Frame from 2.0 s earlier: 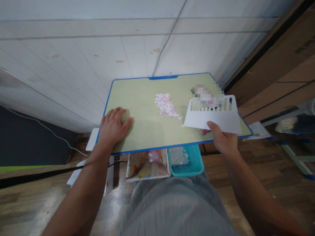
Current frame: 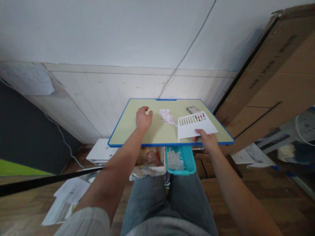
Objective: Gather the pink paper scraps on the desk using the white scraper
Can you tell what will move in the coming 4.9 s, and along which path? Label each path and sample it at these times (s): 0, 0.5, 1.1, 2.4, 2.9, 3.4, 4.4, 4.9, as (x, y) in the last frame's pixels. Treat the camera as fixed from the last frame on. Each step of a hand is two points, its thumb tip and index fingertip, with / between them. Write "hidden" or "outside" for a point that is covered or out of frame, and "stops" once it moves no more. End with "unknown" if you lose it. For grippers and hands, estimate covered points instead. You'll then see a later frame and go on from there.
white slotted plastic scraper: (195, 127) (198, 129) (198, 117) (198, 122) (196, 123) (195, 119) (194, 113) (192, 116)
small pink paper scrap: hidden hidden (177, 127) (177, 135) (179, 137) hidden hidden hidden
left hand: (149, 112)/(149, 109) (143, 106)/(143, 104) (146, 109)/(145, 108) (146, 109)/(145, 108) (145, 109)/(145, 107) (147, 107)/(145, 107) (152, 107)/(151, 103) (153, 108)/(153, 104)
right hand: (193, 129)/(195, 133) (195, 131)/(200, 141) (193, 120)/(194, 125) (195, 125)/(198, 131) (194, 125)/(196, 127) unknown

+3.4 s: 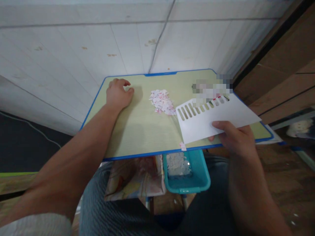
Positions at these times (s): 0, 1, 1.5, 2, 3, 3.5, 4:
white slotted plastic scraper: (210, 106) (210, 95) (207, 101) (208, 100) (211, 97) (210, 103) (208, 109)
left hand: (132, 88)/(131, 88) (140, 87)/(138, 82) (142, 89)/(141, 83) stops

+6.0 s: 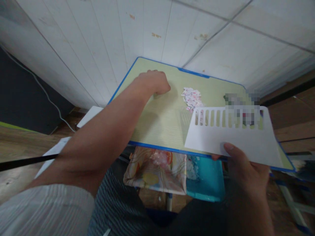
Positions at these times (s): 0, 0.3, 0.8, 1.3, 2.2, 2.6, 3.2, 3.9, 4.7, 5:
white slotted plastic scraper: hidden (238, 125) (215, 81) (215, 89) (203, 102) (199, 108) (234, 83) (224, 85) (220, 89) (219, 89)
pile of pink paper scraps: (192, 99) (192, 99) (192, 99) (192, 99) (192, 99) (192, 99) (192, 99) (190, 101) (195, 91) (195, 91)
small pink paper scrap: hidden hidden hidden hidden hidden hidden (187, 109) (187, 109) (185, 120) (185, 120)

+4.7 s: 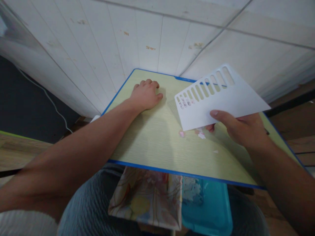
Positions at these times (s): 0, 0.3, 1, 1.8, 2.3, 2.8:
white slotted plastic scraper: (217, 101) (217, 101) (214, 106) (211, 110) (208, 133) hidden
small pink paper scrap: (182, 134) (182, 134) (184, 140) (185, 146) (207, 182) hidden

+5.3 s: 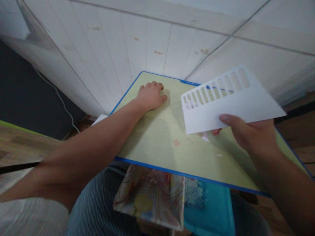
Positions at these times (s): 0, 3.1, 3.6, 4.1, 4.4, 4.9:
white slotted plastic scraper: hidden (205, 122) (214, 113) (213, 112) (210, 115) (200, 125)

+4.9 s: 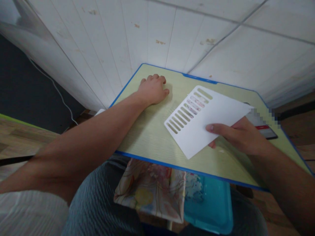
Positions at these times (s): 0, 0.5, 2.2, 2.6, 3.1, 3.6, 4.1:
white slotted plastic scraper: (203, 120) (205, 116) hidden (279, 148) (268, 154) (256, 149) (255, 148)
left hand: (167, 91)/(166, 81) (167, 91)/(166, 81) (165, 90)/(164, 83) (163, 89)/(161, 87) (156, 102)/(153, 95) (152, 111)/(152, 103) (152, 111)/(151, 103)

